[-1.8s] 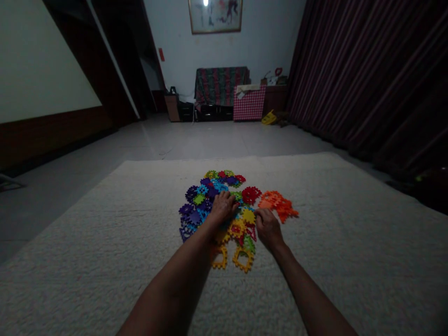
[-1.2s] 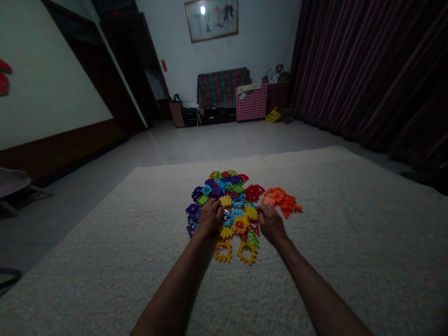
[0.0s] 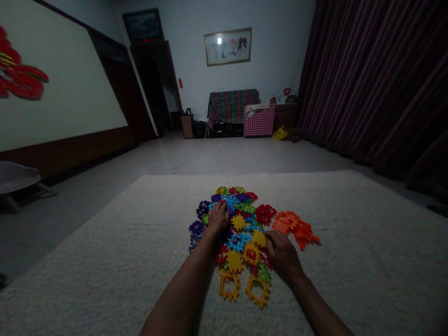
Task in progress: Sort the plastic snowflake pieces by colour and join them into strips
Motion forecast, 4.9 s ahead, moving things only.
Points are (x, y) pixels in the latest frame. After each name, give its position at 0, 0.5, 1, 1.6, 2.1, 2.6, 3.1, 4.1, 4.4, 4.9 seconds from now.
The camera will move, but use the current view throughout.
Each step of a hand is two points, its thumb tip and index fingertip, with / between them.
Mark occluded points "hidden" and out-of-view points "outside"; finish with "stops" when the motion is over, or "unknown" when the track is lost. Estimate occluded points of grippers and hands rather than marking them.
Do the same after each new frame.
yellow square frame piece: (258, 291) (258, 291) (258, 291) (258, 291) (247, 274) (242, 249) hidden hidden hidden (236, 250)
left hand: (226, 213)/(227, 206) (224, 222)/(228, 217) (246, 287)/(249, 254) (232, 237)/(235, 231) (237, 241)/(242, 237) (229, 234)/(237, 228) (265, 216)/(268, 209) (279, 216)/(284, 209) (287, 212)/(289, 211) (284, 211)/(285, 206)
right hand: (269, 239)/(264, 240) (269, 240)/(265, 241) (259, 261)/(259, 242) (245, 240)/(239, 229) (249, 286)/(250, 245) (238, 257)/(246, 227) (280, 233)/(276, 221) (288, 225)/(286, 215) (294, 220)/(291, 212) (292, 237)/(297, 217)

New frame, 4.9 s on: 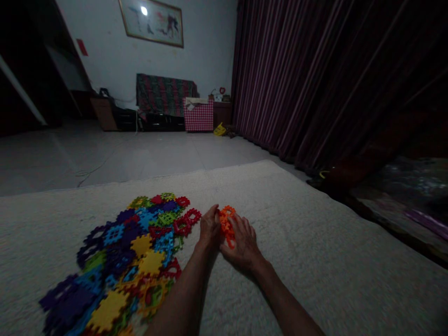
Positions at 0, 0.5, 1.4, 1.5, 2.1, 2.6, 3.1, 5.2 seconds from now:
left hand: (216, 212)/(218, 206) (222, 213)/(227, 208) (223, 216)/(228, 217) (222, 216)/(226, 217) (216, 213)/(219, 207) (216, 205)/(219, 198) (215, 206)/(219, 200) (209, 206)/(212, 200)
right hand: (224, 242)/(229, 217) (235, 217)/(233, 203) (231, 208)/(231, 203) (231, 210)/(230, 204) (232, 210)/(231, 204) (229, 206)/(230, 205) (246, 196)/(244, 191) (230, 196)/(228, 195)

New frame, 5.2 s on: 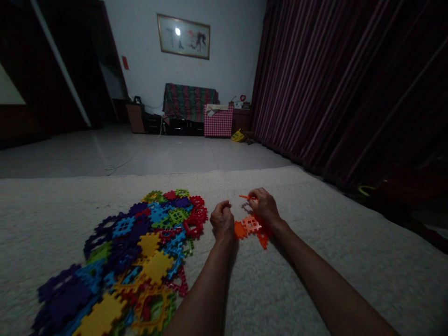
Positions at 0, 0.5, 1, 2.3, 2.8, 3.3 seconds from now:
orange square frame piece: (246, 197) (246, 205) (263, 199) hidden hidden hidden
orange square lattice piece: (251, 223) (251, 223) (251, 223) (251, 223) (253, 206) (262, 197)
right hand: (251, 200)/(248, 199) (244, 210)/(248, 203) (264, 193)/(269, 190) (256, 222)/(249, 208) (255, 216)/(252, 205) (261, 193)/(267, 193)

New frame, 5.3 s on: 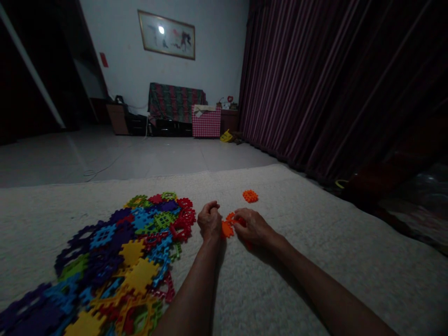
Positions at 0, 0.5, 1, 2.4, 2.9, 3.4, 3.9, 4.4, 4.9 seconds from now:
orange openwork piece: (232, 218) hidden hidden (251, 195) (251, 195) (251, 195) (251, 195) (251, 195) hidden
solid orange gear piece: (227, 229) (227, 229) (227, 229) (227, 229) (231, 220) (261, 214) (263, 214) (262, 214) (251, 192)

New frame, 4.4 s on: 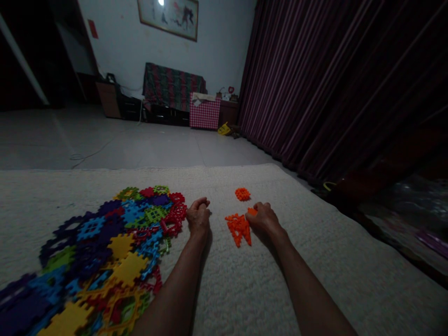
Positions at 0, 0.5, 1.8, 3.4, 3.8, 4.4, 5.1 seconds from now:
solid orange gear piece: (252, 213) (244, 191) stops
orange triangle piece: hidden hidden (239, 228) hidden hidden (248, 209) (246, 198)
right hand: (248, 214)/(253, 210) (243, 193)/(244, 186) (245, 226)/(245, 224) unknown

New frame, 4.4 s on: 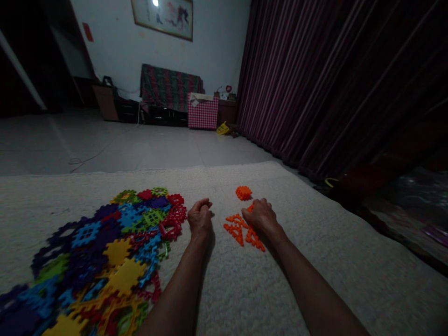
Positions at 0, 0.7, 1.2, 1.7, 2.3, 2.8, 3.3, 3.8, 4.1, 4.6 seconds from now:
orange triangle piece: (249, 209) (247, 198) stops
orange triangle piece: (236, 219) (236, 219) (236, 219) (236, 219) (240, 215) (240, 214) (245, 201) stops
right hand: (244, 209)/(251, 207) (240, 200)/(247, 190) (248, 199)/(246, 197) unknown

